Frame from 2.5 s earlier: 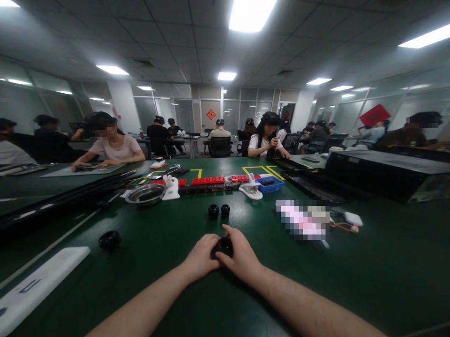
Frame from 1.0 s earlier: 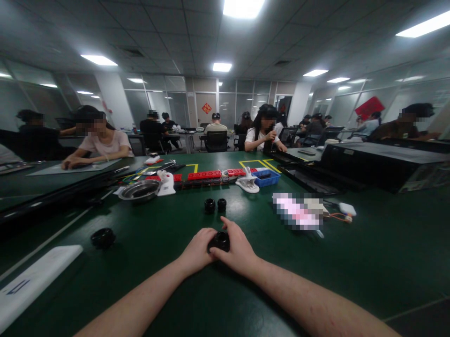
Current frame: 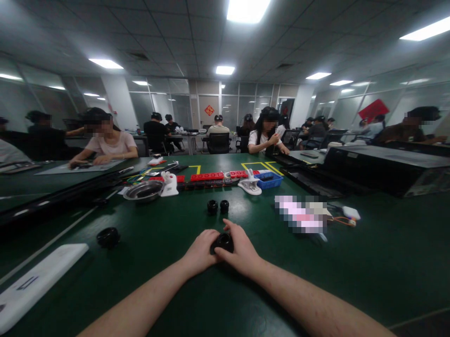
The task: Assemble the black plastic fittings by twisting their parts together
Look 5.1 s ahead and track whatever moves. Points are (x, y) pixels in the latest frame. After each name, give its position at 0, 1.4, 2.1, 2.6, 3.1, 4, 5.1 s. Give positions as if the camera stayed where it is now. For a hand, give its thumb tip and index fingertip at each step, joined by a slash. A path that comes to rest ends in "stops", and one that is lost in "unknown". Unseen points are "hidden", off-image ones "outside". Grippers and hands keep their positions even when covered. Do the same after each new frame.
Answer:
black plastic fitting body: (225, 242) (233, 234) (237, 235) (227, 255) (142, 213) (131, 236) (138, 235)
black plastic fitting nut: (214, 247) (169, 238) (132, 243) stops
black plastic fitting: (212, 207) (212, 207) (212, 207) (212, 207) (212, 207) (212, 207) (214, 242)
left hand: (222, 256)/(225, 241) (177, 242)/(167, 240) (150, 241)/(134, 238) (218, 256)/(231, 258) (156, 216)/(158, 212) (138, 240)/(133, 225) (221, 248)/(218, 236)
right hand: (221, 251)/(223, 221) (228, 238)/(233, 218) (230, 237)/(235, 215) (226, 267)/(222, 234) (226, 258)/(220, 232) (226, 252)/(219, 234) (232, 240)/(233, 217)

